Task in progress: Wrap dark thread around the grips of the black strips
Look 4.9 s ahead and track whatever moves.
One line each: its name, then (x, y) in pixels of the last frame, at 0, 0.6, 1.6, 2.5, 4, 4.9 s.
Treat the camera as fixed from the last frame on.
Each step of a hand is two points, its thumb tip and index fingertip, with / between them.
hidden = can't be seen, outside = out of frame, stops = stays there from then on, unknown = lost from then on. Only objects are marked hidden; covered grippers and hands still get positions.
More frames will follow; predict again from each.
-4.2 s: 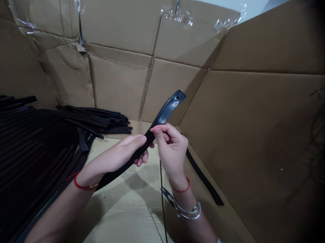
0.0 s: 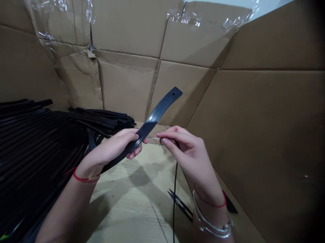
curved black plastic strip: (129, 147) (135, 155) (148, 161) (132, 150) (147, 160) (128, 136)
dark thread: (175, 184) (176, 192) (180, 190) (199, 183) (166, 188) (196, 186)
left hand: (142, 134)/(147, 143) (150, 140)/(148, 151) (156, 148)/(173, 154) (151, 148)/(152, 150) (151, 144)/(152, 156) (139, 125)/(139, 131)
right hand: (162, 138)/(156, 138) (157, 137)/(152, 136) (162, 141)/(166, 142) (193, 143)/(200, 159) (154, 137)/(168, 145) (172, 167)/(196, 181)

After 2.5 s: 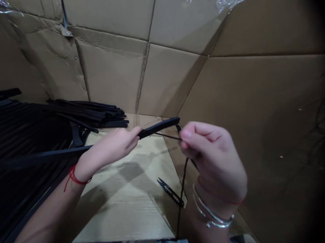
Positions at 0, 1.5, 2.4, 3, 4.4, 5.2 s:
curved black plastic strip: (118, 142) (127, 151) (112, 127) (113, 132) (127, 131) (127, 136)
dark thread: (184, 172) (151, 179) (180, 175) (143, 175) (146, 179) (148, 180)
left hand: (139, 138)/(139, 140) (133, 133)/(133, 147) (124, 114)/(125, 121) (128, 117)/(127, 125) (139, 116)/(137, 132) (132, 111)/(128, 141)
right hand: (179, 129)/(186, 146) (138, 126)/(155, 134) (157, 157)/(181, 170) (127, 141)/(130, 136) (134, 122)/(133, 120) (136, 124)/(142, 130)

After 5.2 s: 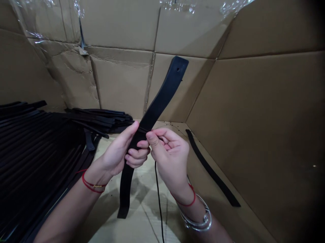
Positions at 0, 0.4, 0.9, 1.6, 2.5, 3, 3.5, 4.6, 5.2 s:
curved black plastic strip: (137, 142) (136, 141) (135, 145) (137, 144) (133, 159) (137, 140) (137, 142) (135, 144) (137, 139)
left hand: (140, 118)/(137, 146) (139, 119)/(138, 144) (141, 123)/(138, 147) (137, 119)/(149, 135) (142, 124)/(152, 152) (150, 134)/(145, 127) (144, 134)/(147, 137) (143, 130)/(147, 123) (151, 137)/(147, 118)
right hand: (145, 130)/(150, 135) (146, 129)/(149, 131) (151, 131)/(153, 133) (151, 130)/(153, 130) (150, 131)/(152, 132) (154, 124)/(157, 132) (152, 128)/(155, 136) (151, 129)/(156, 135) (156, 128)/(156, 131)

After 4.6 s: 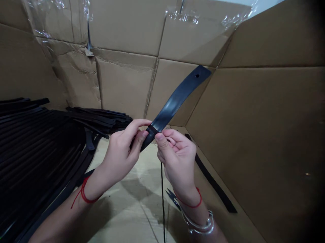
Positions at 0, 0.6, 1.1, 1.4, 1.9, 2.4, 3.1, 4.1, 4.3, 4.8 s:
curved black plastic strip: (139, 145) (141, 141) (145, 140) (146, 138) (146, 146) (144, 148) (142, 155) (141, 146) (142, 157) (147, 154)
dark thread: (162, 186) (164, 186) (164, 187) (163, 187) (166, 187) (164, 186) (166, 186) (162, 187) (163, 187) (172, 189)
left hand: (148, 132)/(152, 125) (155, 140)/(152, 121) (155, 140)/(152, 118) (152, 137)/(155, 126) (155, 134)/(152, 126) (147, 127)/(150, 139) (160, 135)/(157, 150) (151, 135)/(148, 143) (149, 130)/(148, 141) (163, 142)/(159, 153)
right hand: (156, 132)/(160, 138) (160, 131)/(161, 133) (159, 130)/(156, 131) (156, 129)/(158, 140) (159, 129)/(163, 143) (160, 131)/(154, 129) (162, 129)/(163, 131) (158, 132)/(160, 132) (161, 132)/(160, 129) (166, 131)/(166, 134)

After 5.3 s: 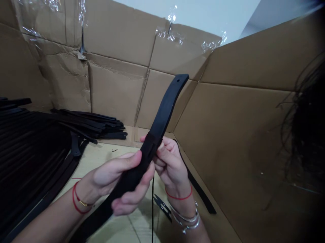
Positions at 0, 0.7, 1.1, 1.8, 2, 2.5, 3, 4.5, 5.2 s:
curved black plastic strip: (136, 173) (130, 161) (132, 156) (136, 163) (135, 153) (132, 152) (134, 167) (127, 165) (130, 166)
left hand: (143, 148)/(145, 178) (139, 138)/(144, 147) (145, 144)/(141, 152) (143, 143)/(149, 143) (143, 149)/(145, 134) (141, 146)/(139, 159) (144, 148)/(151, 174) (141, 141)/(146, 148) (143, 142)/(146, 152)
right hand: (154, 141)/(142, 138) (151, 136)/(151, 136) (148, 135)/(148, 142) (153, 136)/(146, 136) (149, 135)/(150, 137) (150, 138)/(153, 140) (153, 143)/(147, 139) (149, 139)/(147, 134) (149, 138)/(149, 136)

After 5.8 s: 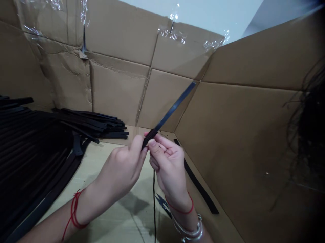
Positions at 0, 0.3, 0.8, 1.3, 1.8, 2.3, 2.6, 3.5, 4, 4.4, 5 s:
curved black plastic strip: (135, 155) (132, 166) (134, 160) (132, 166) (138, 175) (131, 166) (125, 165) (129, 148) (134, 167) (132, 161) (134, 156)
dark thread: (154, 192) (153, 193) (154, 192) (157, 194) (157, 198) (154, 188) (148, 190) (152, 188) (158, 192) (155, 189) (151, 189)
left hand: (147, 149)/(146, 146) (143, 138)/(146, 147) (151, 149)/(148, 155) (136, 134)/(140, 168) (139, 138)/(139, 180) (135, 135)/(147, 164) (134, 133)/(137, 168) (142, 143)/(143, 143) (146, 141)/(152, 160) (146, 141)/(148, 155) (146, 148)/(144, 133)
right hand: (148, 137)/(144, 131) (150, 139)/(149, 137) (150, 138)/(148, 141) (151, 143)/(149, 152) (158, 148)/(157, 151) (153, 141)/(147, 139) (145, 142)/(135, 135) (149, 135)/(144, 130) (154, 141)/(148, 134) (153, 136)/(150, 134) (149, 136)/(144, 132)

